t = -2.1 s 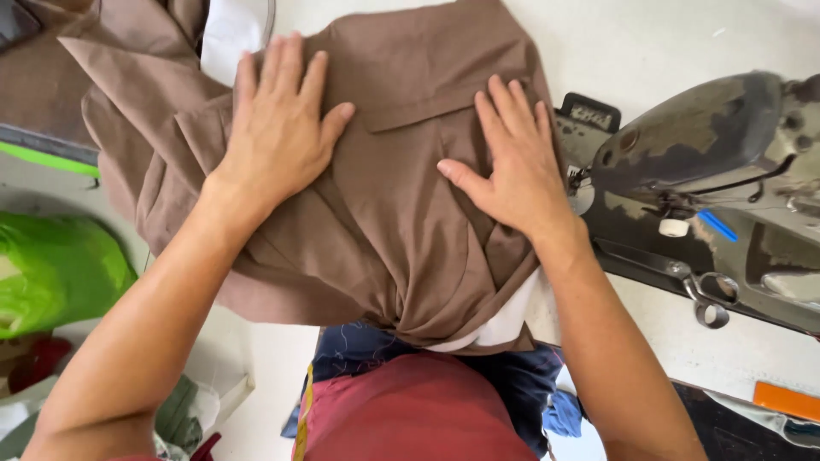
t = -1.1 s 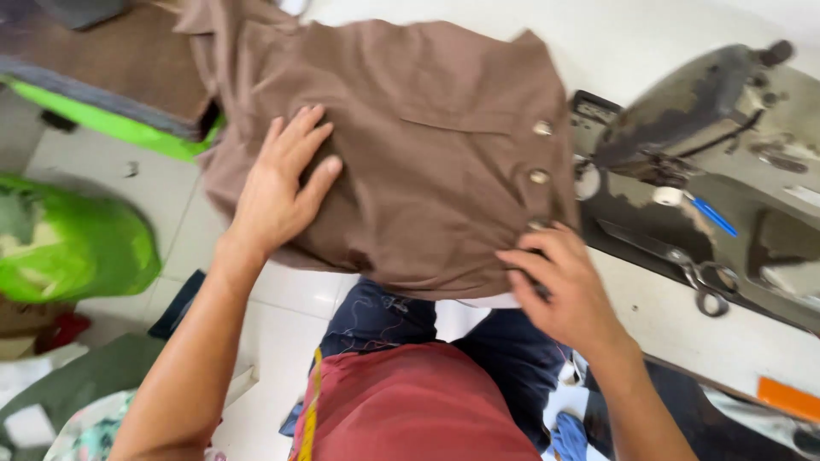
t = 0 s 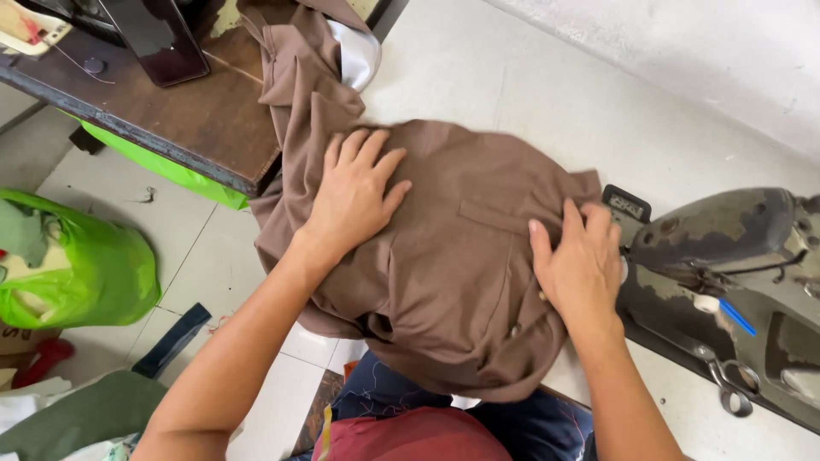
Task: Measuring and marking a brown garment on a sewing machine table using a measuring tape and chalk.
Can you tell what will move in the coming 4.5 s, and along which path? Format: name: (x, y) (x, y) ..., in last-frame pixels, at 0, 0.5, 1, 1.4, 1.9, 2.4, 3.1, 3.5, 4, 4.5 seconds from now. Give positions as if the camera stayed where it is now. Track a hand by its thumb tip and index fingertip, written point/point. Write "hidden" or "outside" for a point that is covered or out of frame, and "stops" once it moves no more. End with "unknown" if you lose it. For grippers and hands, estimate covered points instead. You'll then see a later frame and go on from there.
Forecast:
brown garment: (436, 243) (432, 241) (444, 235) (440, 223) (447, 218) (461, 241) (413, 222) (421, 239) (442, 235) (458, 247)
left hand: (407, 186)/(399, 154) (399, 201)/(398, 180) (421, 192)/(430, 146) (452, 185)/(459, 142) (408, 187)/(387, 137) (418, 189)/(408, 128) (518, 310)/(527, 254) (504, 397)/(510, 364) (458, 355)/(455, 298) (459, 296)/(448, 248)
right hand: (532, 228)/(569, 206) (541, 265)/(559, 250) (601, 203)/(595, 195) (434, 284)/(474, 213) (454, 299)/(505, 218) (481, 323)/(527, 241) (454, 264)/(462, 210) (457, 287)/(486, 213) (475, 320)/(502, 241) (489, 349)/(519, 273)

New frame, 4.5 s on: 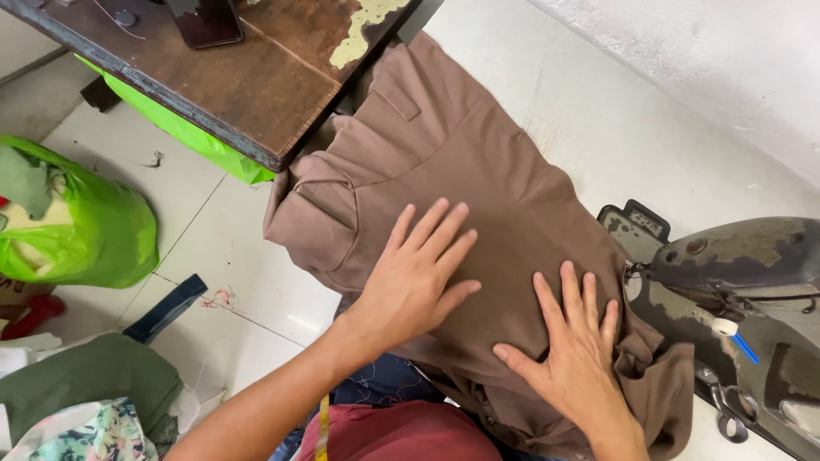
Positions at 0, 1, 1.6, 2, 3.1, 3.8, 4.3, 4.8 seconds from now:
brown garment: (480, 243) (449, 261) (333, 402) (377, 402) outside outside (591, 458) outside
left hand: (480, 293)/(473, 243) (327, 271)/(323, 257) (284, 291)/(297, 270) (461, 331)/(459, 274) outside outside/(623, 458) (607, 395)/(611, 408) outside
right hand: (500, 348)/(538, 276) (518, 236)/(551, 217) outside (439, 354)/(451, 303) outside (629, 458)/(635, 455) (609, 456)/(619, 438) outside

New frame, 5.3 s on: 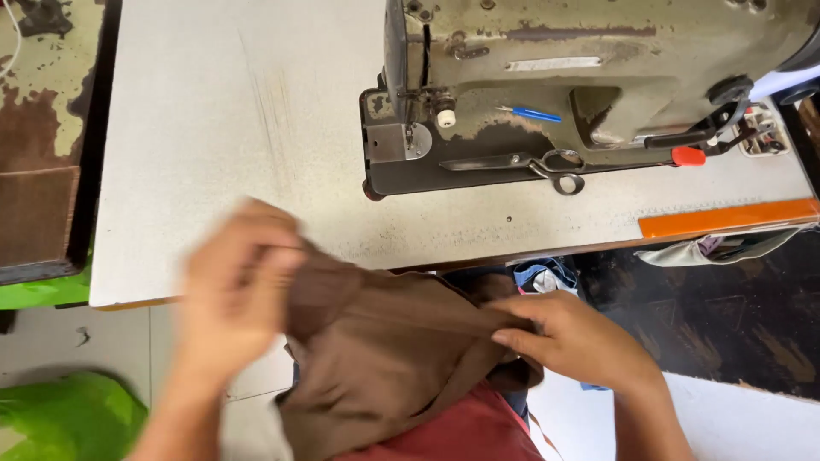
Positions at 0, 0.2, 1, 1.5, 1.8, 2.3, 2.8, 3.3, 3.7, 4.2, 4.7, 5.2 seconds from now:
brown garment: (391, 352) (423, 307) (366, 270) (391, 291) (376, 295) (372, 304) (340, 348) (328, 299) (275, 305) (239, 333) (285, 322) (270, 327)
left hand: (288, 239)/(298, 247) (379, 245)/(382, 252) (356, 204)/(362, 212) (363, 257)/(354, 264) (301, 279)/(272, 294) (249, 252)/(245, 253) (95, 240)/(46, 225) (317, 198)/(298, 214) (156, 214)/(172, 207) (59, 274)/(85, 251) (76, 269)/(84, 273) (82, 290)/(87, 293)
right hand: (496, 330)/(485, 319) (494, 219)/(485, 188) (365, 227)/(364, 212) (428, 209)/(426, 204) (463, 204)/(473, 201) (481, 234)/(485, 228) (469, 285)/(501, 288) (339, 187)/(341, 169) (361, 332)/(332, 332) (334, 350)/(336, 345) (420, 279)/(420, 279) (393, 305)/(410, 305)

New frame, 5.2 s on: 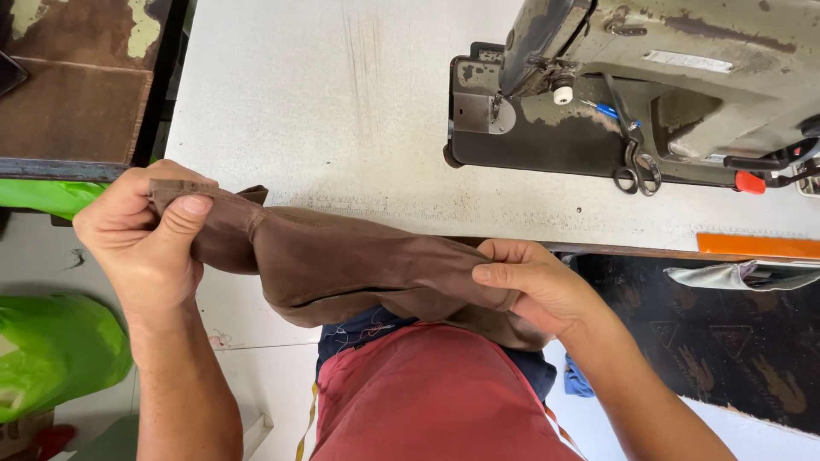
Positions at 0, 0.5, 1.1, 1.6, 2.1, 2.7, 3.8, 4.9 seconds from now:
brown garment: (365, 269) (356, 276) (327, 261) (316, 268) (365, 228) (445, 191) (452, 170) (436, 180)
left hand: (206, 195)/(198, 200) (224, 204)/(216, 208) (268, 198)/(263, 207) (190, 157)/(169, 160) unknown
right hand: (476, 272)/(490, 275) (457, 285)/(451, 291) (363, 281)/(388, 293) (437, 287)/(446, 292) (422, 302)/(440, 315) (526, 195)/(531, 184) (497, 135)/(508, 141) (483, 163)/(491, 129)

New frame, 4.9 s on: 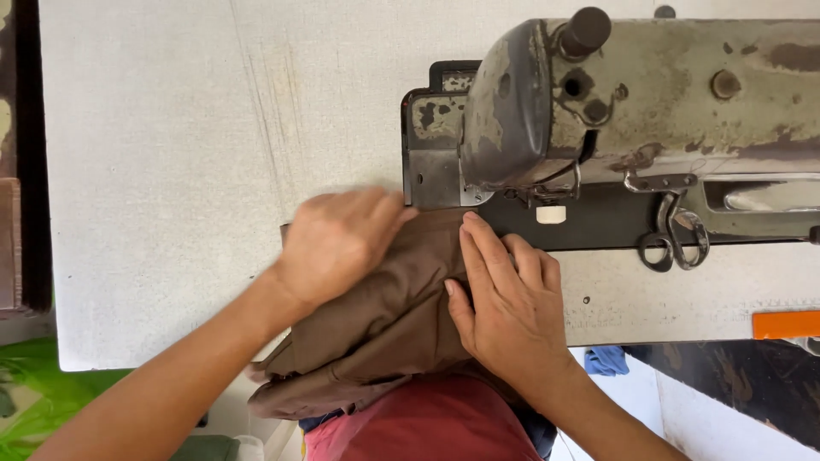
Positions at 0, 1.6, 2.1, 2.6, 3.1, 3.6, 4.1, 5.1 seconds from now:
brown garment: (384, 320) (385, 331) (376, 331) (382, 330) (381, 341) (375, 320) (370, 312) (379, 302)
yellow measuring tape: outside outside outside outside (272, 411) (260, 372) (309, 227) (290, 229)
left hand: (413, 212)/(389, 221) (302, 292)/(279, 241) outside/(284, 451) (152, 437)/(159, 415) (431, 226)/(422, 238) (420, 212)/(401, 226) (264, 225)/(260, 245) (236, 227)/(239, 245)
right hand: (450, 280)/(460, 229) (444, 302)/(447, 238) (434, 307)/(433, 249) (436, 298)/(437, 241) (447, 294)/(456, 232) (440, 277)/(441, 214) (441, 283)/(441, 219) (440, 282)/(432, 218)

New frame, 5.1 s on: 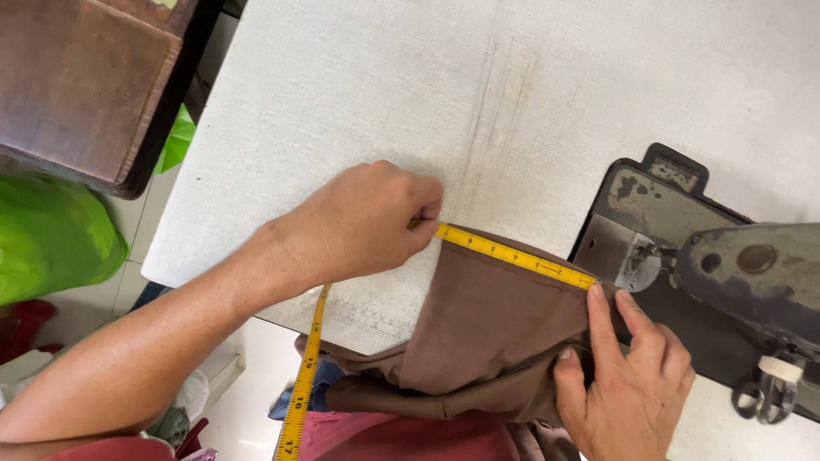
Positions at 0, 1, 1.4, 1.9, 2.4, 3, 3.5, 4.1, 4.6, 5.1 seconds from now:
brown garment: (493, 339) (593, 373) (567, 376) (529, 349) (526, 344) (546, 378) (549, 374) (540, 373) stops
yellow measuring tape: (474, 243) (663, 311) (596, 270) (529, 244) (524, 236) (540, 263) (502, 267) stops
red-orange tailor's chalk: hidden outside outside (644, 283) (634, 279) (781, 350) stops
left hand: (419, 216)/(410, 234) (606, 336)/(616, 296) (599, 342)/(626, 294) (585, 334)/(609, 282) (582, 332)/(608, 285) (589, 339)/(621, 291) (634, 298)/(625, 283) (620, 289)/(601, 281) stops
right hand: (570, 350)/(597, 290) outside outside (632, 290)/(624, 305) (626, 274)/(628, 303) (679, 330)/(681, 313) (638, 308)/(637, 300) (654, 271)/(670, 272) (629, 286)/(634, 284) (631, 303)/(636, 294)

